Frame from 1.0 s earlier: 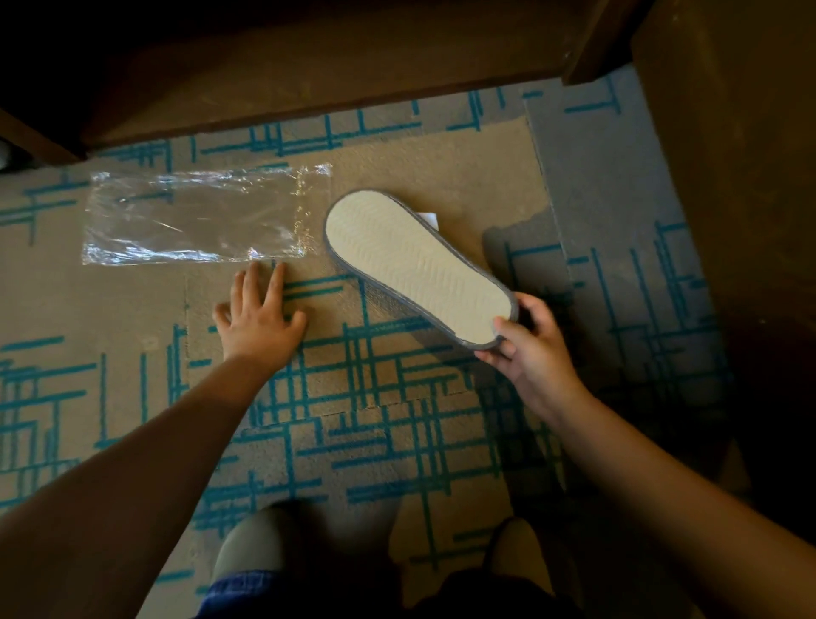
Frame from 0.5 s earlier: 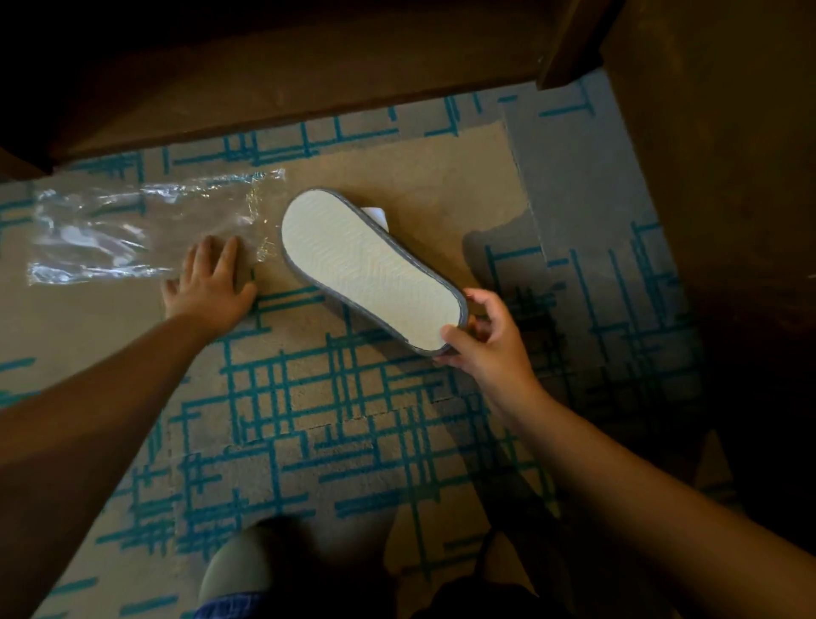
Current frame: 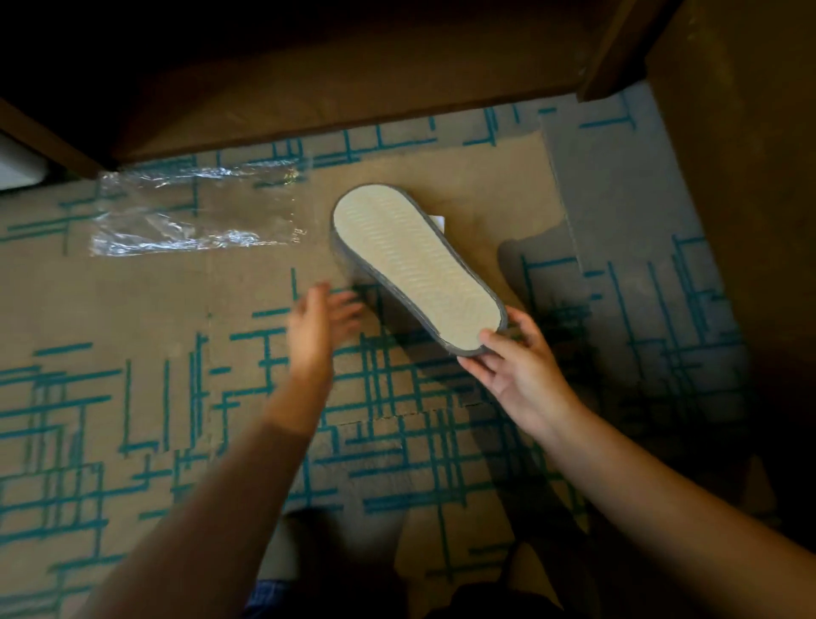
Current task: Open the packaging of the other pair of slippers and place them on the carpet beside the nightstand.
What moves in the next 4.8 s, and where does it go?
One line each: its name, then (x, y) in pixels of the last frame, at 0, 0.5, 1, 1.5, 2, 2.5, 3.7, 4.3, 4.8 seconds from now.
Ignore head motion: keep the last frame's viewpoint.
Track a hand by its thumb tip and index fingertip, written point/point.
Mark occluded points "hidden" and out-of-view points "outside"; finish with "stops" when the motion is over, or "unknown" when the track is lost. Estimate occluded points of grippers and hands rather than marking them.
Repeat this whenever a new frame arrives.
white slipper with gray trim: (417, 268) (413, 291) (395, 295) (397, 325) (356, 299) (392, 362) (411, 272) (418, 270) (410, 266)
white slipper with gray trim: hidden hidden (415, 268) (457, 251) (415, 298) (416, 324) (426, 356) (432, 354) (436, 342)
left hand: (326, 285)/(336, 285) (407, 326)/(409, 326) (444, 319)/(401, 310) (390, 352)/(402, 344) (419, 345)/(420, 328) (316, 306)/(314, 304) (331, 372)/(323, 388) (391, 399)/(369, 329) (393, 382)/(370, 320)
right hand: (475, 334)/(486, 306) (449, 339)/(463, 313) (444, 346)/(444, 338) (506, 299)/(520, 273) (473, 343)/(473, 331) (495, 318)/(479, 305) (450, 271)/(437, 230) (439, 291)/(420, 240) (438, 281)/(419, 244)

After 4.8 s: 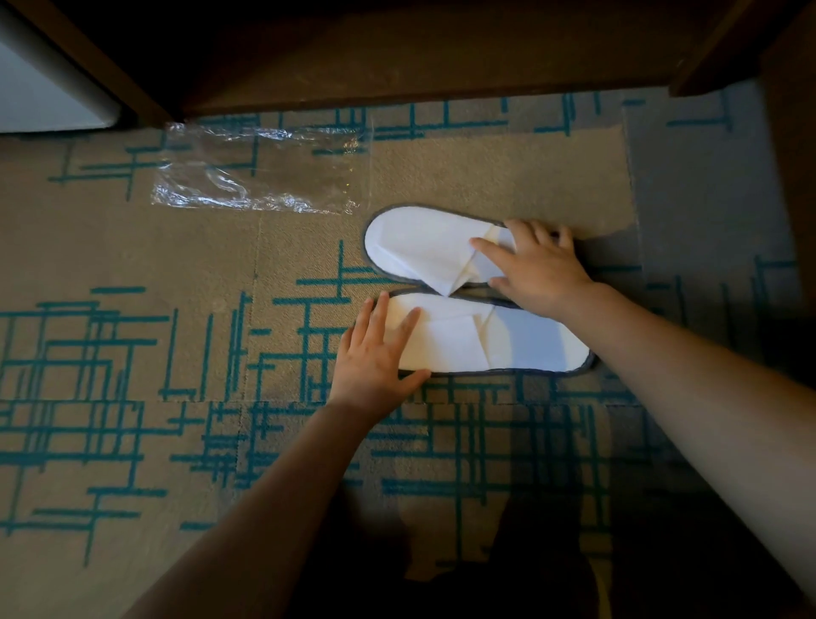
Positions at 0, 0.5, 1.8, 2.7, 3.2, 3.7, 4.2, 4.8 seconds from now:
white slipper with gray trim: (462, 253) (465, 255) (529, 219) (577, 218) (607, 217) (628, 216) stops
white slipper with gray trim: (478, 334) (474, 336) (548, 291) (598, 296) (628, 298) (640, 298) stops
left hand: (427, 368)/(413, 303) (421, 379)/(410, 278) (452, 280)/(456, 227) (482, 298)/(499, 223) (512, 299)/(521, 214) (530, 298)/(535, 213) stops
right hand: (489, 272)/(474, 231) (483, 304)/(467, 246) (453, 335)/(470, 276) (496, 331)/(508, 277) (526, 331)/(540, 280) (535, 327)/(549, 278) (532, 328)/(546, 279) (536, 335)/(545, 282)

